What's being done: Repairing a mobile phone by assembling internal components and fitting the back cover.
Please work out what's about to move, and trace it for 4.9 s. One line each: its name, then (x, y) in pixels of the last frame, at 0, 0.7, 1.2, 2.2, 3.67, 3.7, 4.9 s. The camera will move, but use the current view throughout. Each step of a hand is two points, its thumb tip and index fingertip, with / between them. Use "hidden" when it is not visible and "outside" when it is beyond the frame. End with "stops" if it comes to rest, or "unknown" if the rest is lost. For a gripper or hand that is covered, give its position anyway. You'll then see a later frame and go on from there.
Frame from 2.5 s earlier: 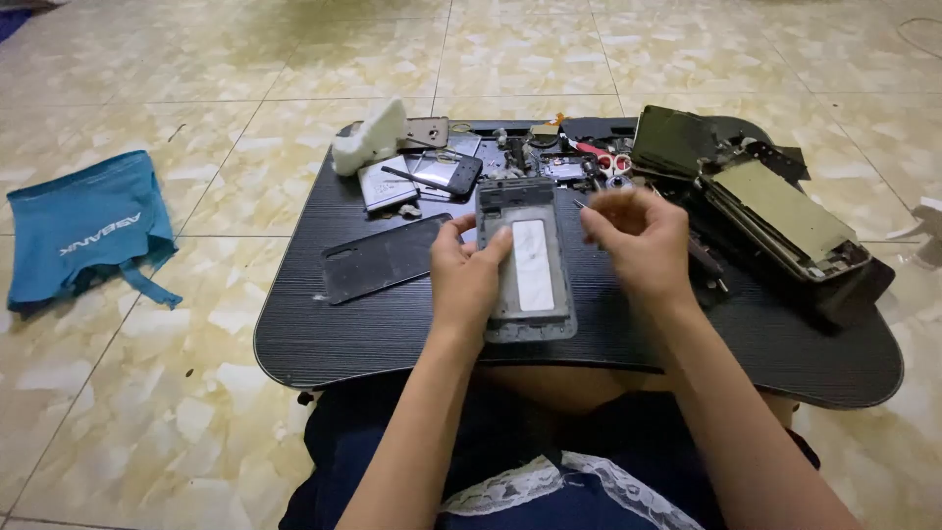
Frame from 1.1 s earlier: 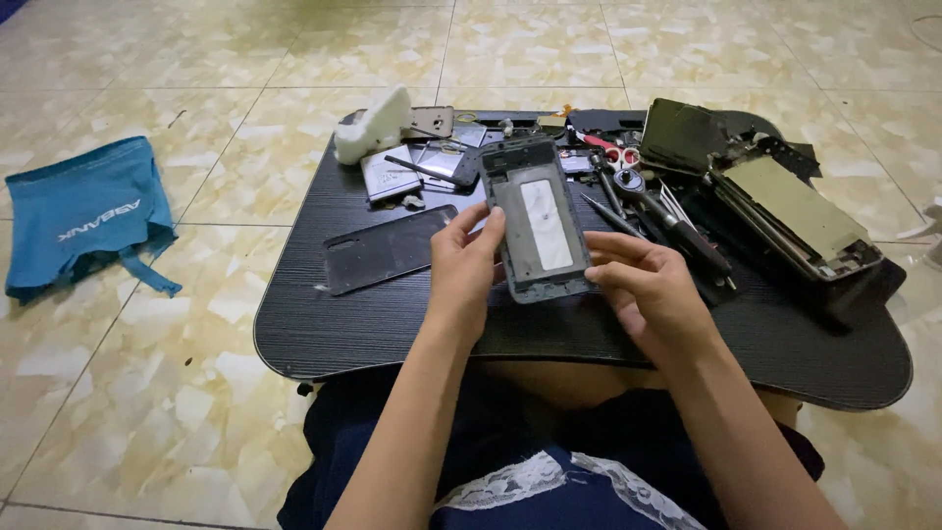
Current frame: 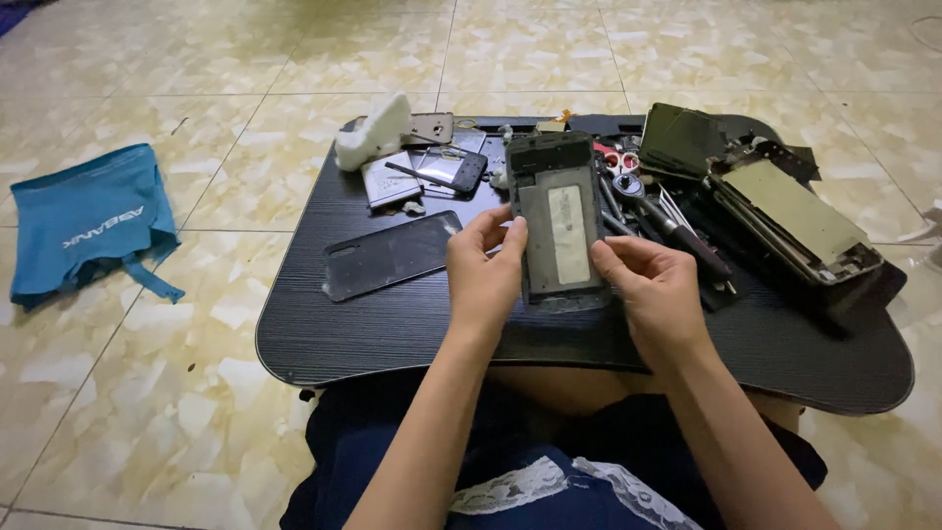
gray phone chassis: (558, 224) (558, 281) (560, 286) (555, 291) (496, 257) (498, 260) (485, 289)
metal tweezers: (618, 225) hidden hidden hidden (619, 207) (618, 207) (583, 262)
left hand: (518, 217)/(520, 208) (508, 228)/(517, 234) (511, 230)/(520, 234) (510, 235)/(520, 239) (431, 204)/(486, 187) (429, 202)/(491, 187) (462, 211)/(503, 219)
right hand: (587, 244)/(583, 242) (567, 240)/(562, 209) (560, 249)/(550, 228) (548, 270)/(530, 243) (629, 219)/(637, 219) (627, 218)/(633, 218) (585, 264)/(581, 262)

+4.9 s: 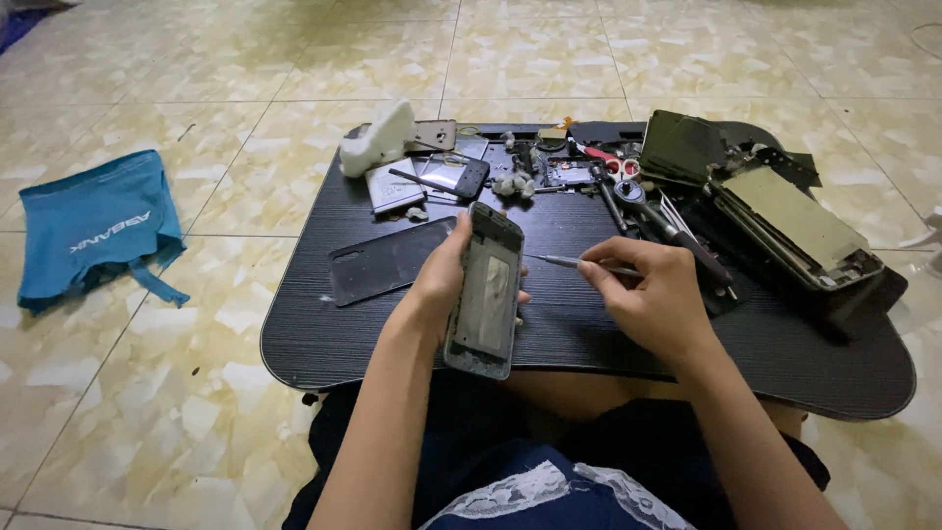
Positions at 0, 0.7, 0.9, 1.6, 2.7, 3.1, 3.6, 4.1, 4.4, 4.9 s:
left hand: (463, 215)/(504, 223) (476, 219)/(512, 231) (482, 214)/(515, 237) (485, 215)/(517, 248) stops
right hand: (584, 267)/(580, 265) (581, 269)/(571, 258) (576, 287)/(569, 266) (573, 269)/(577, 264) (569, 272)/(569, 257) (572, 262)/(578, 268) (570, 260)/(583, 272) (569, 267)/(579, 286) (572, 272)/(579, 275) (573, 246)/(582, 263)

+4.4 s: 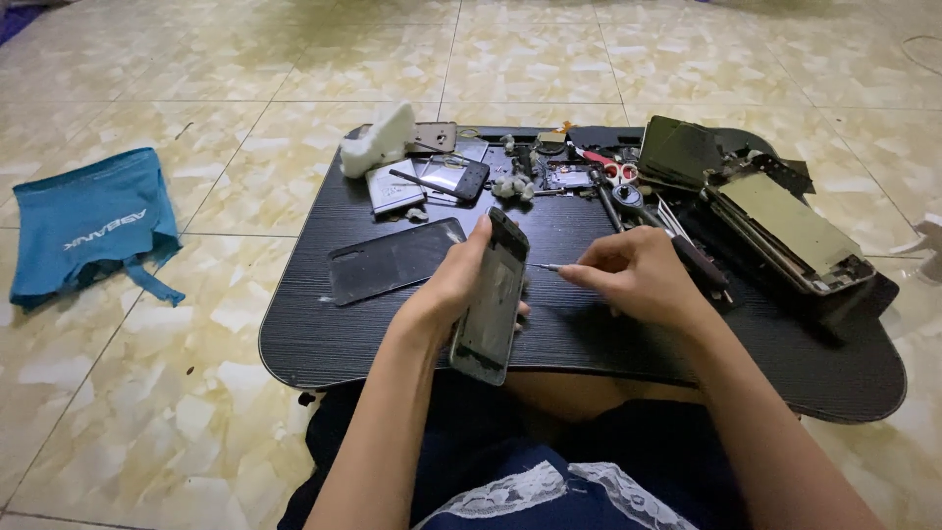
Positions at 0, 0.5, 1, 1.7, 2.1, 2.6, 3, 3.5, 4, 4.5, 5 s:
gray phone chassis: (490, 297) (490, 300) (490, 301) (462, 285) (401, 281) (390, 288) (387, 287) (450, 281) (519, 280) stops
metal tweezers: (583, 269) (579, 264) (581, 263) (591, 243) (563, 217) (573, 226) stops
small cotton wad: (452, 236) (452, 236) (452, 236) (452, 236) (452, 236) (469, 226) (483, 218) (501, 207) (528, 235) (507, 253) (520, 240)
left hand: (488, 213)/(514, 249) (490, 218)/(517, 252) (487, 216)/(515, 253) (430, 211)/(474, 232) (339, 208)/(408, 223) (327, 217)/(398, 228) (327, 214)/(395, 228) (388, 207)/(456, 225) (476, 203)/(506, 220) (466, 203)/(484, 226) (476, 194)/(499, 221)
right hand: (571, 276)/(577, 279) (572, 250)/(581, 267) (568, 257)/(578, 270) (584, 242)/(589, 248) (557, 222)/(561, 212) (442, 270)/(436, 253) (409, 234)/(408, 231) (504, 220)/(513, 201) (531, 239)/(534, 238) (515, 253)/(513, 260) (524, 239)/(525, 241)

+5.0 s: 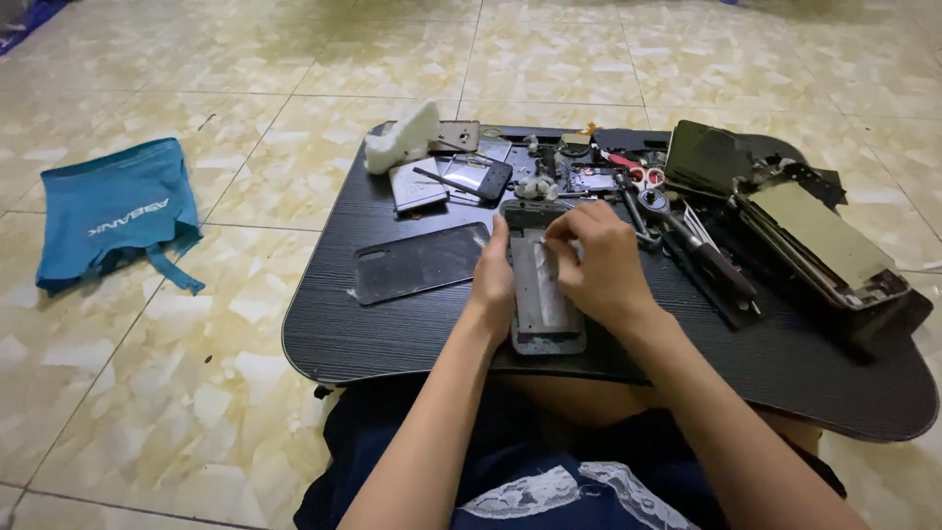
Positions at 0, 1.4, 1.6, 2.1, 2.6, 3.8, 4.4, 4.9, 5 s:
small cotton wad: (546, 241) (507, 213) (506, 217) (523, 208) (543, 229) hidden hidden (572, 246) (561, 253)
left hand: (507, 194)/(524, 221) (479, 214)/(541, 232) (486, 211)/(547, 226) (471, 213)/(537, 220) (476, 212)/(536, 226) (489, 204)/(567, 238) (481, 208)/(540, 224) (481, 207)/(531, 222) (480, 197)/(522, 214)
right hand: (549, 240)/(550, 242) (514, 219)/(513, 221) (514, 218)/(510, 220) (530, 212)/(528, 216) (547, 233)/(546, 233) (588, 219)/(587, 215) (559, 206)/(567, 206) (574, 253)/(571, 249) (566, 260)/(562, 253)

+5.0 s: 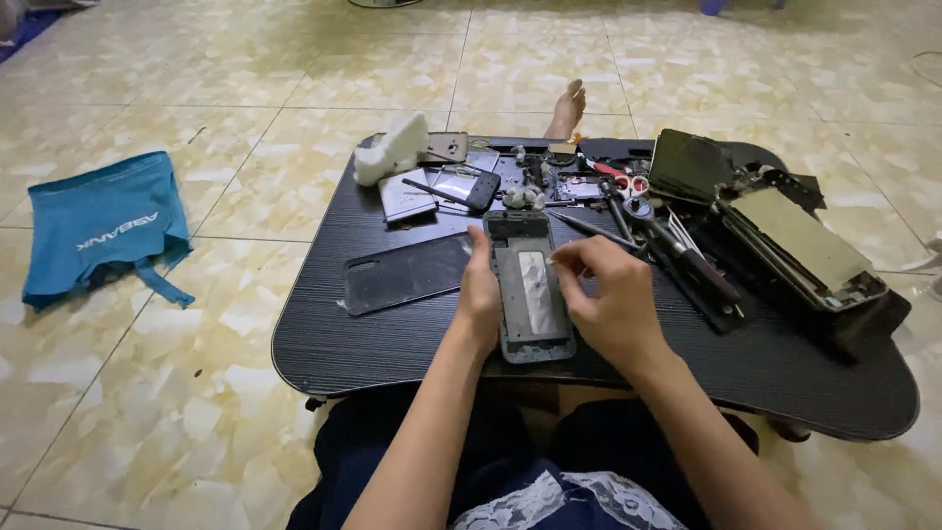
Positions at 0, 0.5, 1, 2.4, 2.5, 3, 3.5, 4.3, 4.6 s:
small cotton wad: (551, 261) (543, 242) (531, 251) (537, 266) (532, 265) hidden hidden (512, 341) (566, 320)
left hand: (470, 208)/(513, 223) (472, 214)/(527, 229) (476, 216)/(528, 241) (471, 216)/(513, 234) (459, 228)/(520, 235) (451, 226)/(500, 233) (466, 218)/(531, 219) (451, 223)/(547, 236) (469, 211)/(545, 245)
right hand: (557, 267)/(552, 260) (549, 253)/(542, 250) (538, 252)/(528, 250) (542, 266)/(545, 268) (538, 263)/(537, 265) (514, 278)/(511, 284) (548, 315)/(545, 318) (521, 336)/(522, 342) (575, 318)/(576, 321)

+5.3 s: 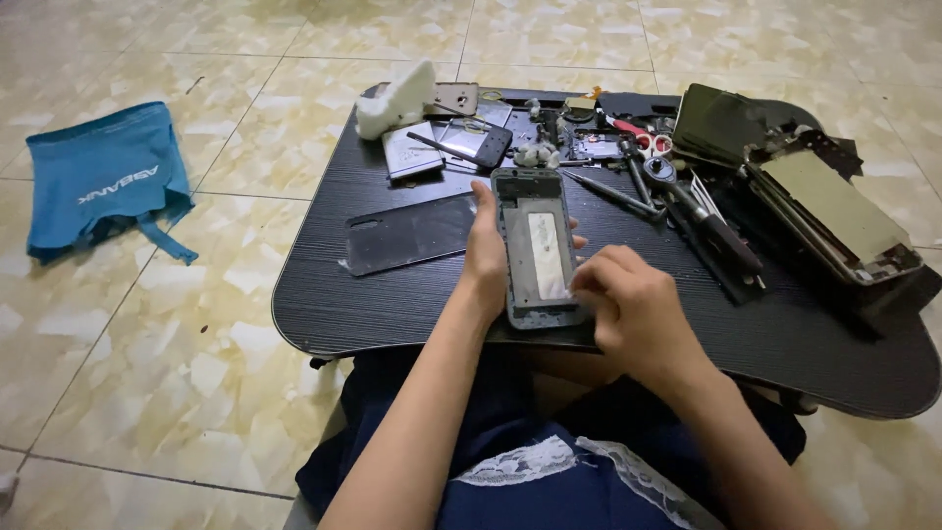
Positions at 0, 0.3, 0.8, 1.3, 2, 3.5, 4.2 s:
gray phone chassis: (537, 250) (531, 250) (538, 251) (532, 252) (541, 258) (519, 244) (490, 229)
small cotton wad: (571, 291) (553, 292) (538, 199) (535, 299) (535, 225) hidden (556, 222)
left hand: (470, 172)/(568, 203) (467, 181)/(563, 204) (468, 172)/(542, 185) (471, 175)/(557, 197) (478, 186)/(540, 205) (434, 184)/(529, 183) (413, 178)/(480, 168)
right hand: (577, 289)/(577, 296) (559, 290)/(561, 297) (544, 192)/(543, 198) (541, 296)/(539, 300) (541, 220)/(541, 224) (620, 213)/(606, 197) (588, 224)/(579, 206)

